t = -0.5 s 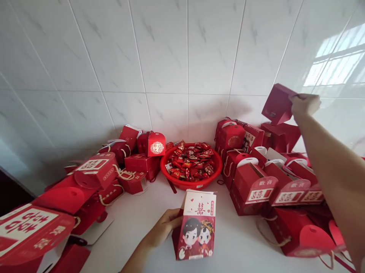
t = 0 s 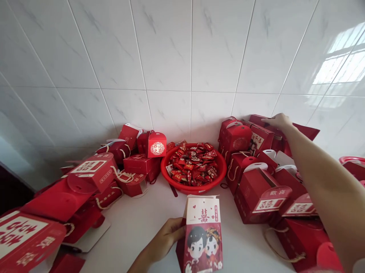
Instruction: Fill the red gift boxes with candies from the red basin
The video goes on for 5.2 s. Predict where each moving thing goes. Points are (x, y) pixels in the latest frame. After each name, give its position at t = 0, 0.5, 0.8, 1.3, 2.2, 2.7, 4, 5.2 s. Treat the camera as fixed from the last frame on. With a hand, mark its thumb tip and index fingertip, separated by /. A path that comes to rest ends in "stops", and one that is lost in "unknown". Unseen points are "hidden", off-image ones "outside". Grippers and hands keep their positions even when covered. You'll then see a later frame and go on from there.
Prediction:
red and white cartoon couple gift box: (202, 235) (206, 238) (204, 223) (201, 222) (190, 224) stops
handful of red, orange and white candy packets: hidden hidden hidden hidden hidden hidden (203, 165) (212, 160)
left hand: (193, 229)/(201, 233) (197, 231)/(206, 232) (193, 223)/(201, 222) (189, 223)/(195, 214) (174, 195)/(181, 194) (184, 179)/(182, 176) (186, 160)/(190, 158) (189, 174)/(194, 164)
right hand: (260, 120)/(267, 125) (265, 101)/(273, 102) (233, 120)/(230, 120) (205, 198)/(213, 206) (198, 162)/(199, 166) (195, 163)/(198, 166) (201, 160)/(202, 160) (210, 155)/(210, 154)

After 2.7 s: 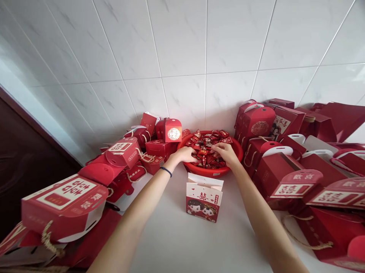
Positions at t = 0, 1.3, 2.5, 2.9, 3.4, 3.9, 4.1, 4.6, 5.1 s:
handful of red, orange and white candy packets: hidden (218, 149) (226, 144) (224, 145) (228, 144) (226, 144) (226, 144) (221, 143) (223, 142)
left hand: (199, 161)/(196, 158) (200, 144)/(204, 142) (203, 158)/(208, 149) (205, 143)/(208, 141) (212, 151)/(215, 145) (207, 145)/(207, 147) (203, 142)/(205, 144) (210, 144)/(213, 144) (210, 159)/(209, 158)
right hand: (209, 146)/(212, 149) (215, 143)/(216, 143) (225, 139)/(225, 138) (219, 141)/(222, 139) (224, 138)/(228, 137) (223, 140)/(226, 138) (223, 139)/(225, 138) (217, 141)/(219, 138) (220, 139)/(224, 137)

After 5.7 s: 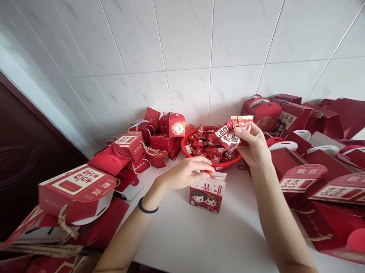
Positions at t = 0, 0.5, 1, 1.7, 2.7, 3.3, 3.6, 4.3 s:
red and white cartoon couple gift box: (207, 193) (208, 189) (203, 187) (201, 189) stops
handful of red, orange and white candy packets: (234, 132) (238, 132) (226, 148) (203, 161) (202, 162) (201, 156) (196, 162) (198, 177)
left hand: (209, 175)/(216, 175) (209, 175)/(208, 173) (201, 169)/(204, 170) (202, 179)/(203, 166) (202, 182)/(201, 175) (203, 184)/(206, 168) unknown
right hand: (233, 128)/(236, 123) (239, 128)/(242, 123) (221, 155)/(218, 142) (199, 169)/(195, 162) (195, 172)/(191, 164) (198, 161)/(197, 156) (196, 168)/(195, 165) (202, 182)/(192, 181)

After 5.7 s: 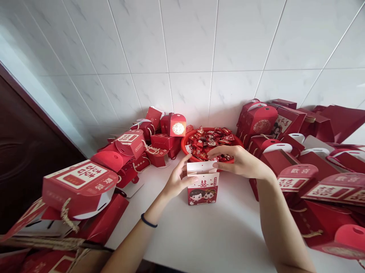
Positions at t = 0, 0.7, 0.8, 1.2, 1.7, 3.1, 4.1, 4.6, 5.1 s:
red and white cartoon couple gift box: (202, 184) (203, 190) (202, 193) (202, 193) (231, 170) hidden hidden hidden hidden
small red gift box with red cord handles: (109, 161) (109, 161) (109, 161) (109, 161) (109, 161) (109, 161) (109, 161) (109, 161) (120, 166)
left hand: (199, 178)/(192, 155) (199, 173)/(200, 172) (200, 173)/(201, 175) (197, 173)/(197, 163) (185, 172)/(190, 162) (199, 179)/(199, 184) (196, 170)/(199, 171) (132, 135)/(124, 129) (120, 150)/(126, 145)
right hand: (213, 164)/(206, 158) (210, 172)/(205, 170) (211, 171)/(206, 174) (208, 177)/(210, 182) (253, 162)/(246, 167) unknown

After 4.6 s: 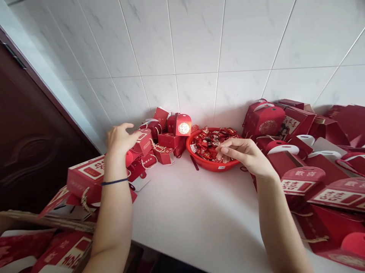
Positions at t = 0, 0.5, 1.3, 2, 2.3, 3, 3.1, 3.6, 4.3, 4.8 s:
small red gift box with red cord handles: (131, 158) (130, 161) (213, 193) (212, 193) (214, 195) (216, 192) (217, 192) (217, 193) (214, 187) (212, 185)
left hand: (140, 133)/(133, 128) (130, 147)/(135, 142) (205, 167)/(208, 165) (212, 175)/(207, 185) (212, 191)/(218, 180) (210, 199)/(217, 189) (209, 197)/(220, 187) (210, 198)/(220, 177) (209, 179)/(209, 163) (201, 155)/(202, 156)
right hand: (221, 150)/(220, 155) (236, 143)/(233, 147) (205, 186)/(207, 169) (224, 172)/(217, 166) (228, 174)/(223, 178) (218, 171)/(225, 182) (218, 172)/(230, 183) (228, 199)/(222, 171) (227, 169)/(226, 163) (221, 153)/(218, 151)

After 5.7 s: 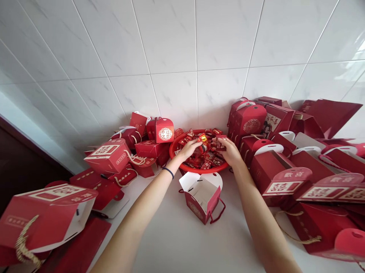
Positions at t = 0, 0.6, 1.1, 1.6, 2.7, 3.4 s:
small red wrapped candy: hidden hidden hidden hidden (197, 143) (193, 174)
left hand: (201, 142)/(205, 144) (196, 162)/(198, 160) (198, 151)/(199, 152) (204, 170)/(204, 165) (200, 145)/(200, 141) (205, 181)/(203, 181)

